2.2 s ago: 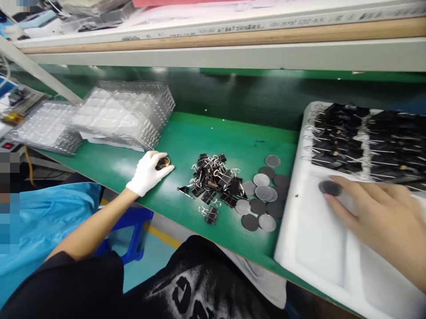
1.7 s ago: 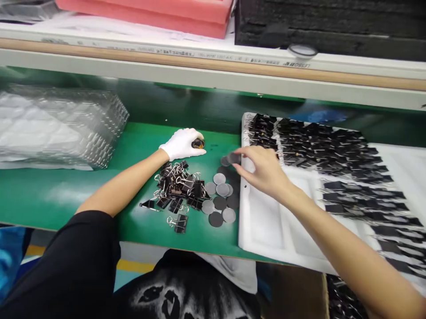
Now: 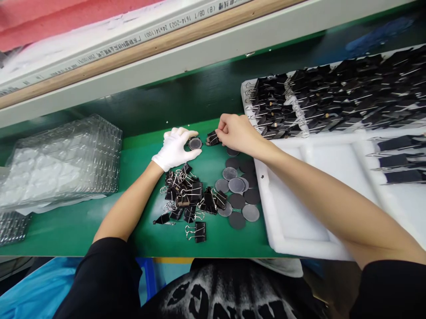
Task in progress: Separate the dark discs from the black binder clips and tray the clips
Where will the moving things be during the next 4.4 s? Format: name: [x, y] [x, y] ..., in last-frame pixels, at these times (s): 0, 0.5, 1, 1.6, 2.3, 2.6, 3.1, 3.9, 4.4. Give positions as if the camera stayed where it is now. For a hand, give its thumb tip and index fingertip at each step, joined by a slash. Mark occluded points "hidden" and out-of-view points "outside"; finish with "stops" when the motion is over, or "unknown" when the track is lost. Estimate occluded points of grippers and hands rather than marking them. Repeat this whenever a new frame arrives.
round black casing: [194, 144] [194, 143] [200, 143] [205, 140] [207, 138] [202, 140] [201, 140] [200, 141] [198, 143]
dark grey disc: [195, 144] [196, 143] [202, 142] [207, 139] [208, 138] [202, 140] [203, 147] [201, 140] [199, 143]
black binder clip: [212, 138] [212, 143] [216, 139] [218, 138] [217, 137] [208, 137] [204, 140] [193, 142] [191, 144]
black binder clip: hidden hidden hidden hidden hidden hidden hidden [216, 138] [209, 146]
left hand: [198, 151]/[196, 135] [201, 150]/[196, 139] [206, 151]/[202, 139] [209, 147]/[211, 131] [210, 147]/[210, 126] [205, 149]/[199, 120] [199, 151]/[207, 141] [192, 150]/[191, 139] [189, 153]/[192, 138]
right hand: [217, 133]/[218, 135] [196, 107]/[206, 110] [206, 108]/[211, 110] [209, 107]/[211, 107] [210, 106]/[214, 107] [215, 99]/[211, 101] [196, 198]/[196, 181] [213, 140]/[219, 140] [203, 150]/[221, 154]

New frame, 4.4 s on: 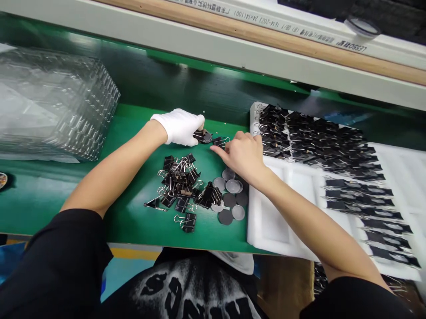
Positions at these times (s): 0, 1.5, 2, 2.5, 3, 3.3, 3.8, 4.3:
round black casing: [206, 137] [211, 142] [223, 142] [256, 158] hidden hidden hidden hidden
dark grey disc: [206, 137] [212, 142] [224, 141] [258, 157] hidden hidden hidden hidden
black binder clip: [199, 136] [204, 141] [215, 140] [247, 155] [354, 217] [352, 214] hidden hidden
black binder clip: [218, 143] [219, 142] [232, 144] [268, 160] [378, 222] [375, 220] hidden hidden
round black casing: [2, 181] [2, 181] [2, 181] [2, 181] [2, 181] [2, 181] [2, 181] outside
left hand: [196, 143]/[200, 131] [204, 149]/[199, 140] [223, 127]/[203, 146] [227, 137]/[222, 139] [214, 121]/[212, 130] [215, 122]/[213, 129] [179, 117]/[183, 126] [27, 176]/outside
right hand: [213, 144]/[225, 154] [226, 103]/[222, 111] [226, 145]/[228, 139] [263, 161]/[260, 153] [371, 222]/[361, 215] [364, 220]/[357, 213] [273, 202]/[260, 195] [227, 176]/[225, 174]

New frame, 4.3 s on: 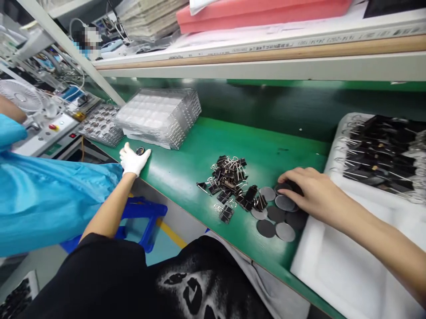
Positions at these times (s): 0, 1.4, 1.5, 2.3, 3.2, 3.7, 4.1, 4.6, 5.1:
round black casing: [140, 152] [255, 143] [257, 144] [258, 144] [256, 144] [258, 145] [262, 145] [265, 146] hidden
dark grey disc: [286, 187] [257, 145] [258, 144] [260, 144] [259, 144] [259, 144] [263, 145] [266, 146] hidden
black binder clip: hidden hidden hidden [274, 147] [275, 151] [277, 152] [278, 153] [277, 152] [260, 141]
left hand: [152, 149]/[137, 151] [258, 153]/[266, 132] [259, 151]/[267, 132] [259, 150]/[268, 132] [255, 151]/[269, 123] [256, 151]/[270, 125] [262, 151]/[276, 124] [264, 155]/[279, 121] [264, 150]/[264, 120]
right hand: [280, 186]/[279, 186] [259, 145]/[272, 141] [261, 143]/[264, 140] [282, 145]/[268, 152] [270, 143]/[278, 144] [283, 115]/[287, 117] [295, 117]/[292, 118] [294, 115]/[290, 121] [267, 132]/[275, 136]

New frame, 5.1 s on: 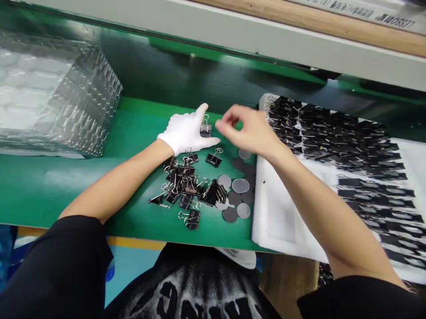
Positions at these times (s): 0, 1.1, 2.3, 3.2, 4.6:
round black casing: hidden [208, 137] [213, 127] [235, 137] hidden
dark grey disc: hidden [209, 136] [214, 125] [236, 135] hidden
black binder clip: [206, 129] [200, 135] [206, 126] [226, 134] [360, 224]
black binder clip: [214, 159] [222, 140] [220, 128] [246, 138] [390, 231]
left hand: [211, 139]/[205, 105] [204, 143]/[200, 131] [213, 124]/[206, 122] [207, 95]/[206, 125] [204, 112]/[203, 124]
right hand: [214, 122]/[219, 123] [214, 98]/[218, 99] [227, 93]/[219, 102] [244, 142]/[242, 136] [377, 235]/[370, 227]

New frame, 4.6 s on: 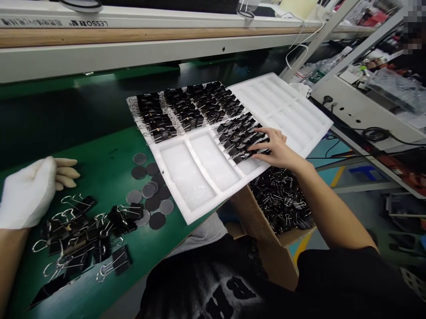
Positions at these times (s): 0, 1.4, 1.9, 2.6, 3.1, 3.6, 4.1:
round black casing: hidden hidden outside [66, 179] [73, 180] stops
dark grey disc: hidden hidden hidden [131, 174] [89, 170] [85, 177] [86, 176]
left hand: [59, 158]/[78, 166] outside outside [92, 182]/[79, 163] [97, 180]/[81, 158] [98, 180]/[84, 159] [89, 179]/[76, 157]
right hand: [251, 156]/[248, 153] [110, 183]/[110, 177] [110, 186]/[107, 181] [135, 181]/[127, 181] [88, 173]/[80, 178] [103, 175]/[89, 184] [89, 192]/[90, 193]

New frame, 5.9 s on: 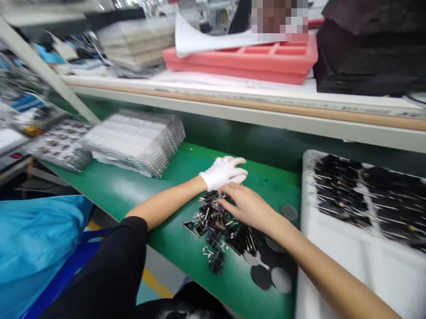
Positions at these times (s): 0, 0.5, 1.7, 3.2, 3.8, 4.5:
round black casing: [238, 181] [232, 183] [235, 182] [241, 182] [241, 178] [248, 185]
dark grey disc: [239, 180] [233, 181] [235, 180] [242, 181] [242, 177] [248, 184]
left hand: [243, 176]/[244, 172] [237, 195]/[247, 179] [241, 192]/[243, 176] [242, 190]/[243, 176] [240, 183]/[240, 170] [247, 192]/[248, 178]
right hand: [220, 200]/[219, 198] [260, 181]/[261, 183] [245, 176]/[251, 183] [253, 159]/[257, 158] [258, 150]/[262, 148] [269, 152]/[267, 155]

